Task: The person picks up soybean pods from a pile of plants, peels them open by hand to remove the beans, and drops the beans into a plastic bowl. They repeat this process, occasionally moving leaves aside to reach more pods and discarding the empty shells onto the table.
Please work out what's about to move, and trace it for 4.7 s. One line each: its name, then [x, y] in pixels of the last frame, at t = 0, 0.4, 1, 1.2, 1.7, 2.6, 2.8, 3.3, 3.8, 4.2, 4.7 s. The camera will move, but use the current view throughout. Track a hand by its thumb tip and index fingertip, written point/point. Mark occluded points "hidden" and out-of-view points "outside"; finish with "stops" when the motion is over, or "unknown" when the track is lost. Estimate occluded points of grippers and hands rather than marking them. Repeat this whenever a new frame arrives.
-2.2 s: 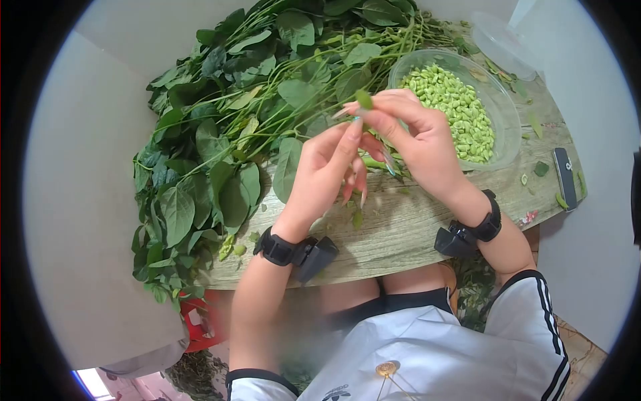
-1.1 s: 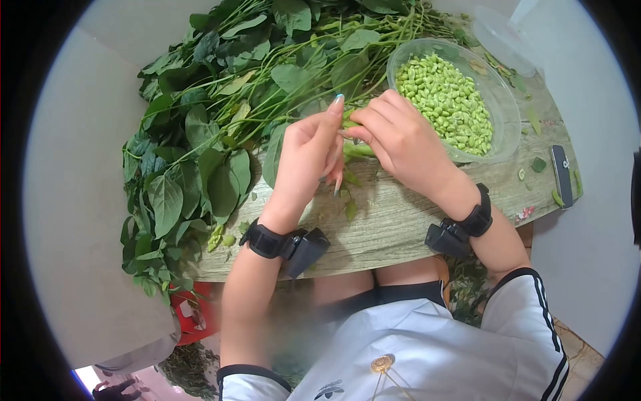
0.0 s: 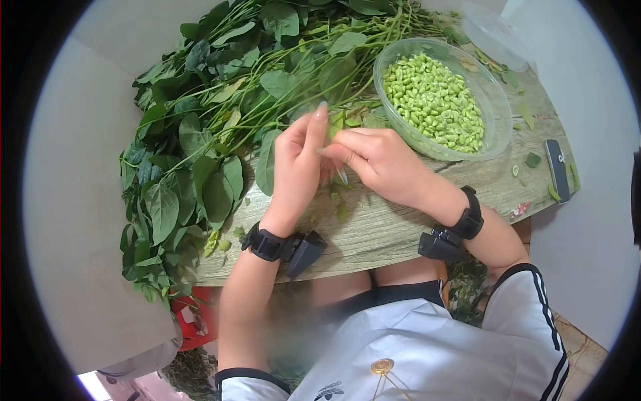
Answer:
left hand: [321, 110]/[331, 139] [319, 111]/[331, 139] [345, 148]/[356, 174] [311, 108]/[326, 136] [295, 101]/[316, 145] [321, 115]/[339, 137] [322, 115]/[341, 135] [321, 117]/[335, 139] [329, 115]/[342, 138] [327, 115]/[341, 144] [329, 119]/[339, 144]
right hand: [333, 155]/[334, 154] [337, 160]/[340, 157] [345, 167]/[349, 164] [332, 189]/[342, 182] [413, 87]/[392, 165] [332, 136]/[341, 144] [328, 142]/[340, 151] [343, 123]/[348, 165] [343, 125]/[342, 162] stops

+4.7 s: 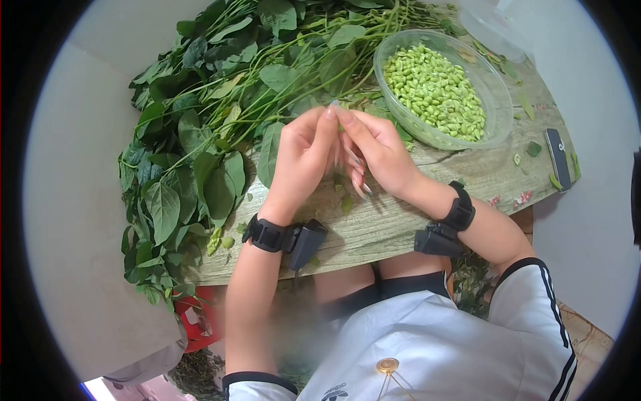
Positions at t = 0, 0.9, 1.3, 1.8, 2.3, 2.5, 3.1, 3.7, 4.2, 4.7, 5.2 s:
small green soybean pod: hidden hidden hidden [351, 90] [360, 104] [356, 108] hidden hidden hidden hidden hidden
left hand: [333, 109]/[342, 134] [269, 89]/[287, 126] [273, 89]/[291, 125] [286, 92]/[300, 121] [347, 109]/[349, 147] [349, 106]/[354, 140] [327, 115]/[323, 95] [313, 121]/[323, 99] [317, 121]/[326, 101] [327, 72]/[284, 44] [285, 37]/[291, 44]
right hand: [348, 110]/[349, 150] [366, 114]/[364, 103] [358, 112]/[352, 106] [373, 102]/[360, 89] [380, 117]/[382, 98] [381, 123]/[384, 102] [445, 66]/[439, 52] [291, 15]/[297, 7] [299, 34]/[298, 35] [306, 31]/[300, 31] [346, 5]/[333, 2]

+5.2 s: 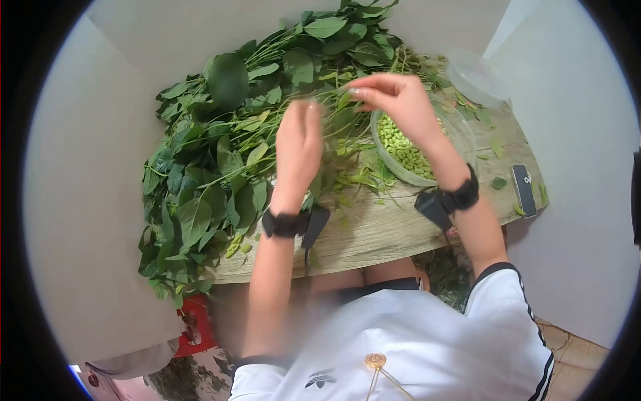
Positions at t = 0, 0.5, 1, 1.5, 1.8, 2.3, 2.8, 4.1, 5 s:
green soybean pod: [345, 97] [348, 159] hidden hidden hidden hidden hidden hidden hidden
green soybean pod: hidden hidden hidden hidden hidden hidden hidden [339, 169] [359, 169]
left hand: [317, 106]/[318, 107] [319, 139]/[335, 166] [338, 147]/[352, 156] [335, 146]/[348, 150] [341, 148]/[354, 151] [338, 147]/[339, 140] [310, 97]/[302, 68] [329, 141]/[325, 179] [353, 167]/[348, 177]
right hand: [358, 91]/[350, 86] [360, 163]/[352, 149] [474, 103]/[432, 81] [355, 52]/[357, 49] [325, 80]/[324, 73] [318, 78]/[319, 68] [323, 87]/[322, 70] [344, 180]/[347, 165] [364, 152]/[360, 185]

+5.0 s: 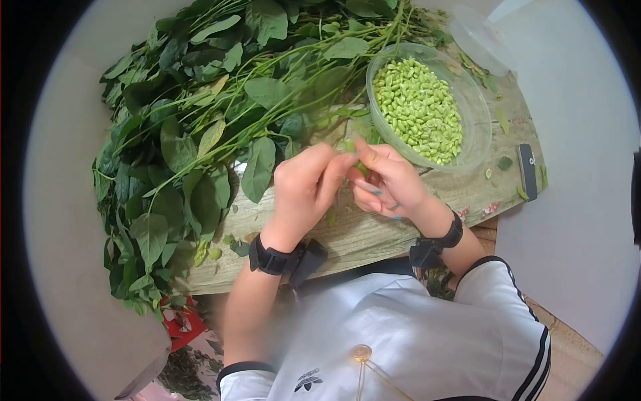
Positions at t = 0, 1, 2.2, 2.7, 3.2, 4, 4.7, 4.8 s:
green soybean pod: [357, 158] [340, 151] [353, 141] [353, 159] [352, 154] [370, 187] hidden hidden
left hand: [348, 156]/[339, 169] [358, 154]/[341, 175] [312, 129]/[325, 162] [344, 155]/[329, 173] [345, 158]/[344, 166] [359, 169]/[358, 184] [342, 158]/[349, 172] [339, 155]/[349, 169]
right hand: [365, 135]/[359, 182] [352, 158]/[348, 155] [379, 135]/[360, 150] [343, 180]/[360, 168] [344, 166]/[365, 163] [363, 169]/[363, 173] [456, 113]/[465, 88] [456, 90]/[477, 70]

